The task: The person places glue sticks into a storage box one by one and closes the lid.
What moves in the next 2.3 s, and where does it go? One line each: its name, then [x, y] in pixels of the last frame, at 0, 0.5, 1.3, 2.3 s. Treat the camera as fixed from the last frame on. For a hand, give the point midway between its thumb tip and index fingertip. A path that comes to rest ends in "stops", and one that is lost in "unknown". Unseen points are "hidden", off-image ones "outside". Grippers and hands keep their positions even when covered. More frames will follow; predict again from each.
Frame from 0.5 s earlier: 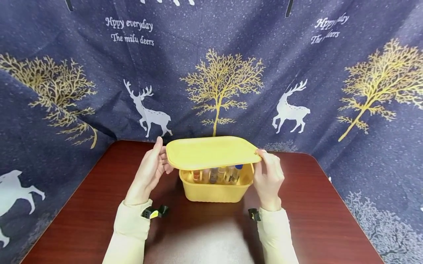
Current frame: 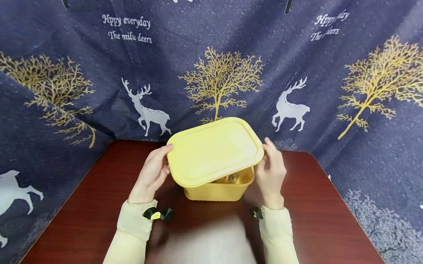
yellow plastic box lid: [215, 151] [216, 160] [216, 157] hidden
left hand: [173, 146] [177, 146] [184, 143] unknown
right hand: [264, 149] [252, 150] [255, 157] unknown

